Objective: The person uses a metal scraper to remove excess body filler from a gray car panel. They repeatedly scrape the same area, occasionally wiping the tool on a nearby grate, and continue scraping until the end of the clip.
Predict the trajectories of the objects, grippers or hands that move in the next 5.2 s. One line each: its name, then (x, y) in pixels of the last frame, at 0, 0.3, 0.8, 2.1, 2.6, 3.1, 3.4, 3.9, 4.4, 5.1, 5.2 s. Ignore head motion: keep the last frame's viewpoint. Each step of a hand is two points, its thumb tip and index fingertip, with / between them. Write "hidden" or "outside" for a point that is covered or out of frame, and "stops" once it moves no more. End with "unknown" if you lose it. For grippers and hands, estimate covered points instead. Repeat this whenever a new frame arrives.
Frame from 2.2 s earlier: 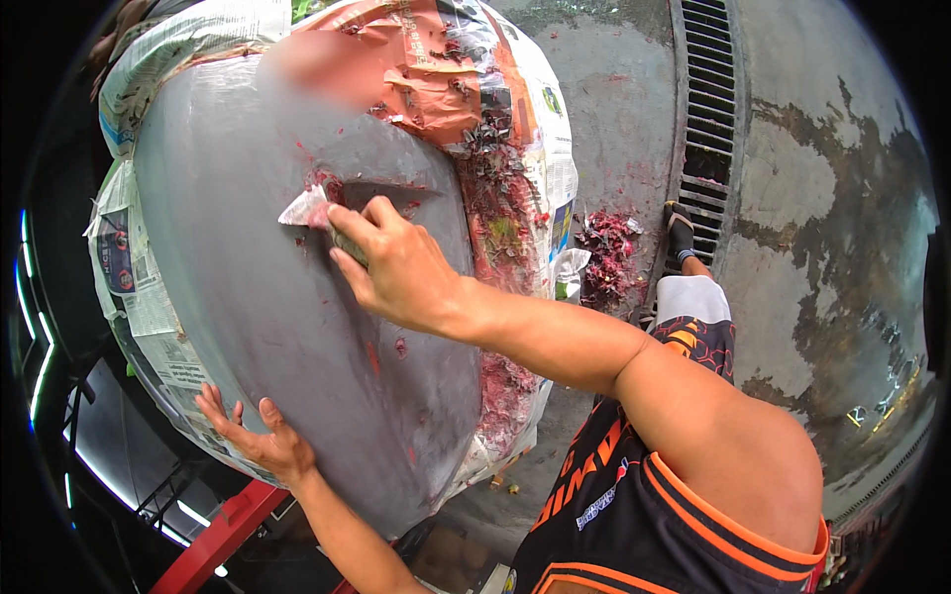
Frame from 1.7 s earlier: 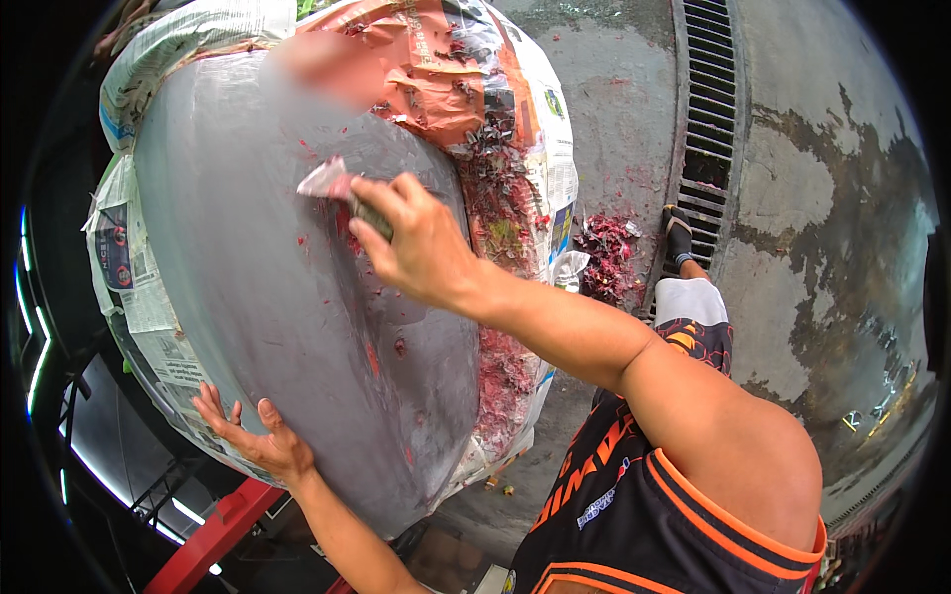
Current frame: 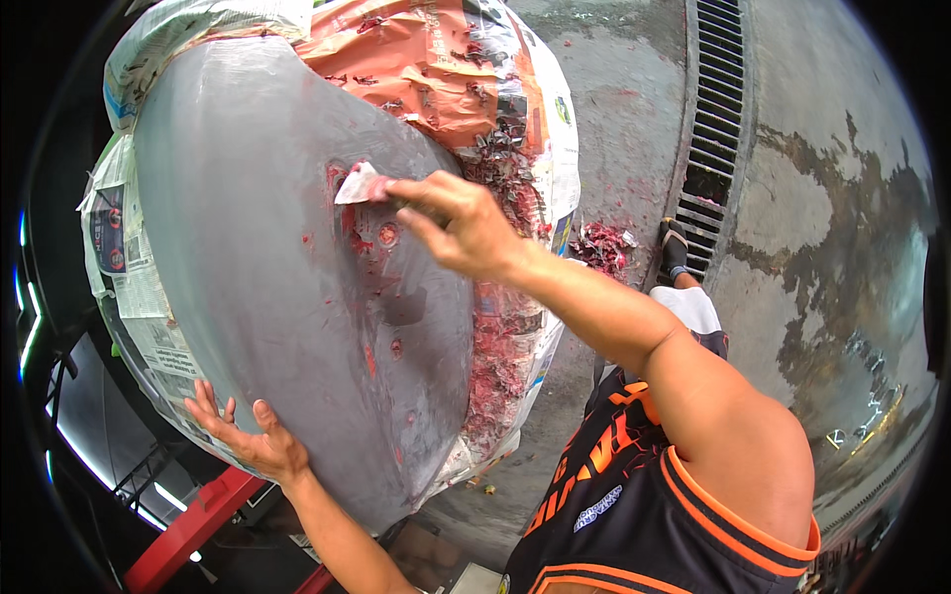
metal paint scraper: (377, 189) (341, 198) (364, 124) (378, 182) (362, 269) (347, 251) (348, 261) (342, 245) (339, 213) (352, 248) (350, 250)
left hand: (258, 399)/(185, 397) (255, 399)/(185, 398) (254, 396)/(184, 395) (257, 360)/(202, 387) (247, 398)/(185, 392) stops
right hand: (403, 219)/(387, 189) (355, 234)/(346, 197) (373, 169)/(371, 132) (387, 220)/(380, 168) (376, 297)/(371, 257) (360, 279)/(358, 237) (359, 290)/(357, 247) (356, 279)/(356, 236) (350, 247)/(354, 205) (366, 278)/(365, 235) (366, 283)/(364, 241)

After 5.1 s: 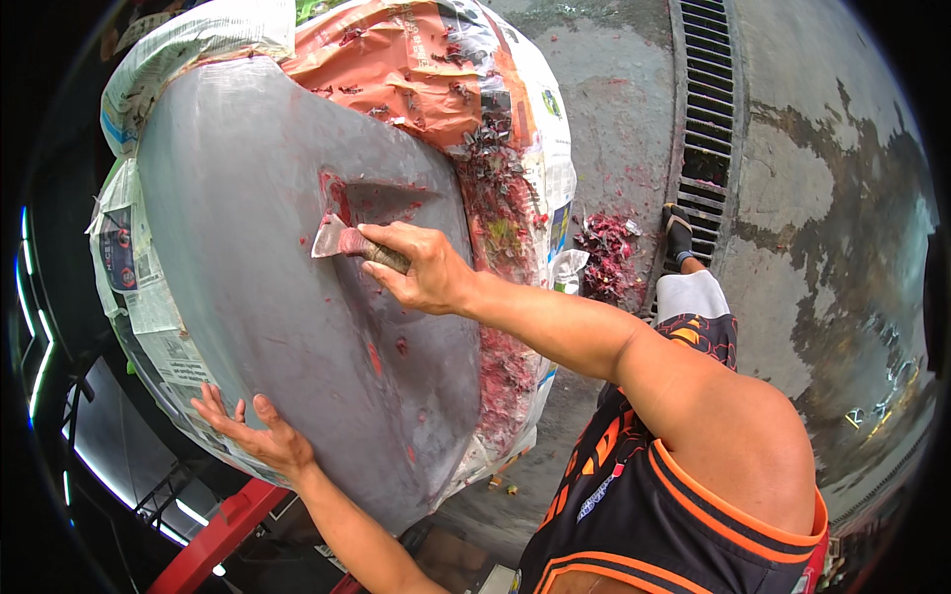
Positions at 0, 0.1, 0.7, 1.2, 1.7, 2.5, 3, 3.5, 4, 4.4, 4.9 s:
metal paint scraper: (355, 244) (353, 246) (348, 199) (445, 215) (728, 163) (794, 285) (807, 336) (846, 325) (839, 222) (797, 183) (712, 197)
left hand: (255, 397)/(193, 397) (257, 394)/(193, 397) (255, 390)/(193, 395) (255, 377)/(203, 397) (252, 358)/(202, 356) (236, 304)/(189, 285) (233, 246)/(177, 269) (232, 282)/(176, 321) (504, 305)/(487, 291) (652, 300)/(637, 289) (673, 331)/(662, 321)
right hand: (370, 272)/(367, 230) (371, 277)/(366, 236) (361, 231)/(363, 187) (468, 242)/(459, 200) (721, 191)/(736, 159) (778, 295)/(801, 284) (795, 341)/(813, 335) (830, 332)/(851, 328) (832, 243)/(846, 225) (795, 202)/(792, 177) (715, 208)/(718, 197)

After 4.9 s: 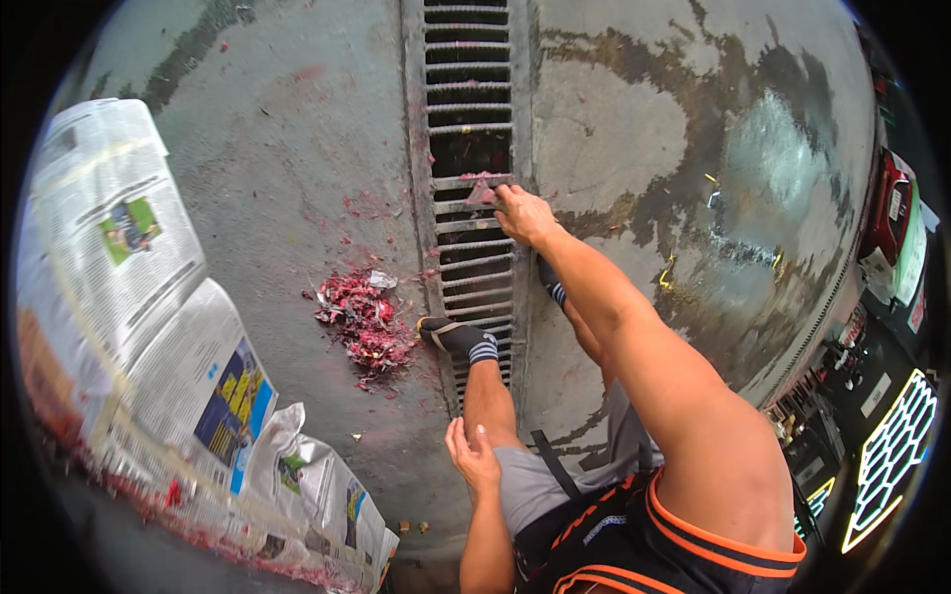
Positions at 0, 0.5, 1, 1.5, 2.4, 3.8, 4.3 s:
metal paint scraper: (490, 198) (479, 214) (498, 229) (669, 224) (467, 357) hidden hidden
left hand: (479, 426)/(458, 415) (467, 426)/(439, 410) (459, 414)/(429, 401) (380, 438)/(343, 417) unknown
right hand: (498, 214)/(501, 194) (479, 222)/(487, 215) (492, 247)/(494, 249) (677, 238)/(667, 211) (483, 411)/(501, 319) unknown

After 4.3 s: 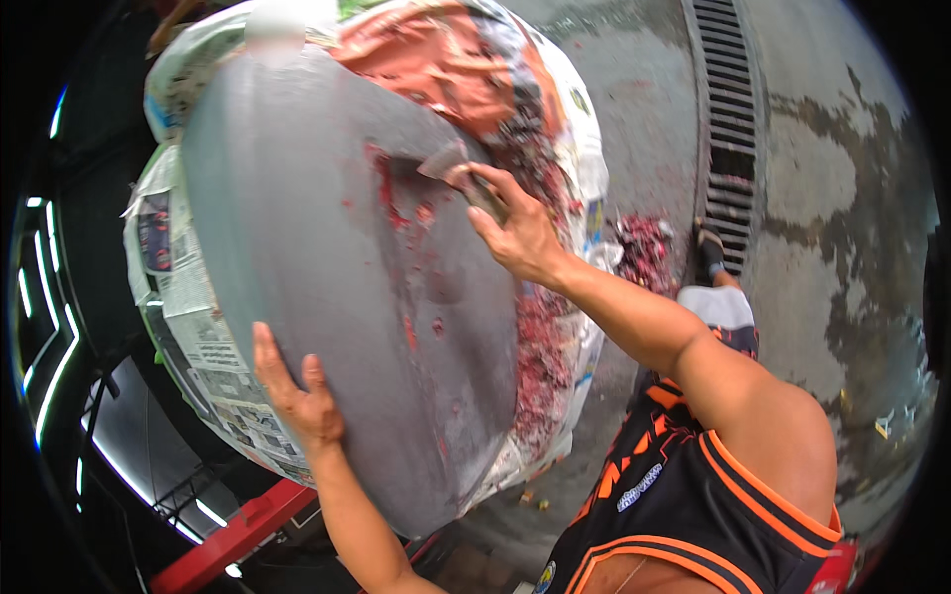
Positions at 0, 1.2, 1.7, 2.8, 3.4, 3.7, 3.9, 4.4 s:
metal paint scraper: (459, 175) (390, 216) (390, 224) (392, 212) (399, 213) (431, 191) (426, 174) (430, 182)
left hand: (314, 354)/(263, 326) (298, 351)/(245, 325) (301, 358)/(243, 335) (303, 358)/(244, 330) (306, 357)/(248, 328) (314, 356)/(252, 329) stops
right hand: (475, 215)/(476, 166) (408, 236)/(397, 226) (406, 243)/(401, 229) (412, 233)/(400, 220) (415, 233)/(412, 216) (446, 198)/(442, 189) (443, 179)/(441, 169) (444, 180)/(443, 180)

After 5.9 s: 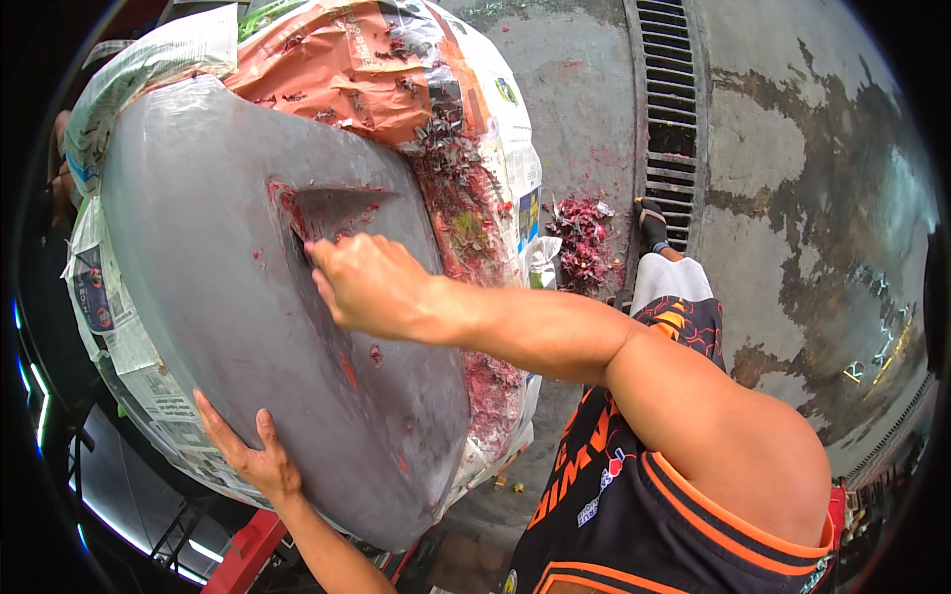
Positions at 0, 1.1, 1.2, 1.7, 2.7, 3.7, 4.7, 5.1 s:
right hand: (322, 281)/(324, 259) (322, 275)/(321, 249) (319, 274)/(320, 250) (318, 269)/(318, 245) (323, 279)/(323, 261) (322, 270)/(323, 252) (323, 251)/(336, 252) (322, 247)/(334, 247)

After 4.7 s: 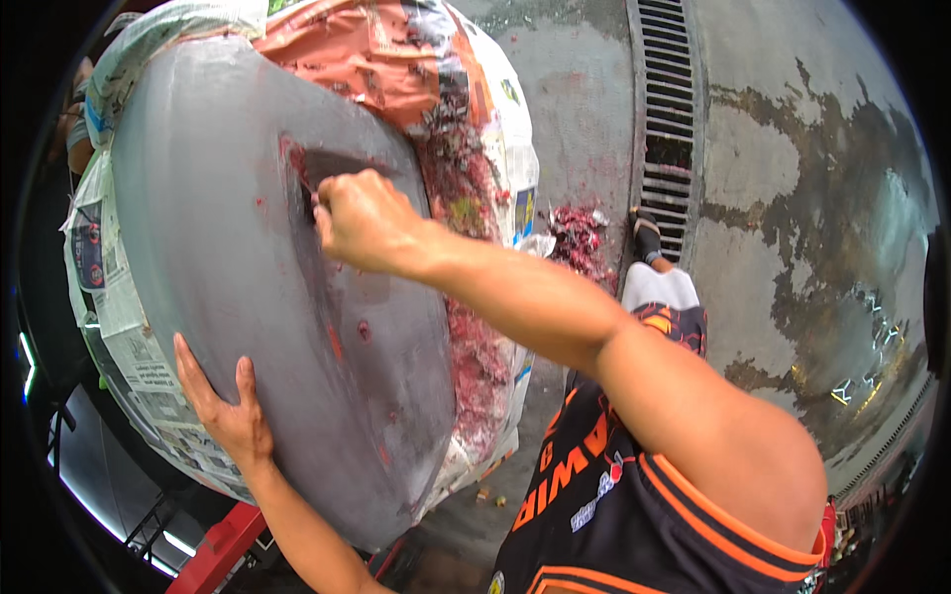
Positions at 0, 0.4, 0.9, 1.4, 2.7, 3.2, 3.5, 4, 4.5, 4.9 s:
metal paint scraper: (316, 199) (312, 200) (319, 206) (317, 210) (359, 241) (348, 233) (354, 236) stops
right hand: (324, 213)/(336, 218) (323, 209)/(334, 213) (323, 216)/(334, 220) (318, 227)/(331, 227) (373, 238)/(374, 240) (367, 232)/(372, 233) stops

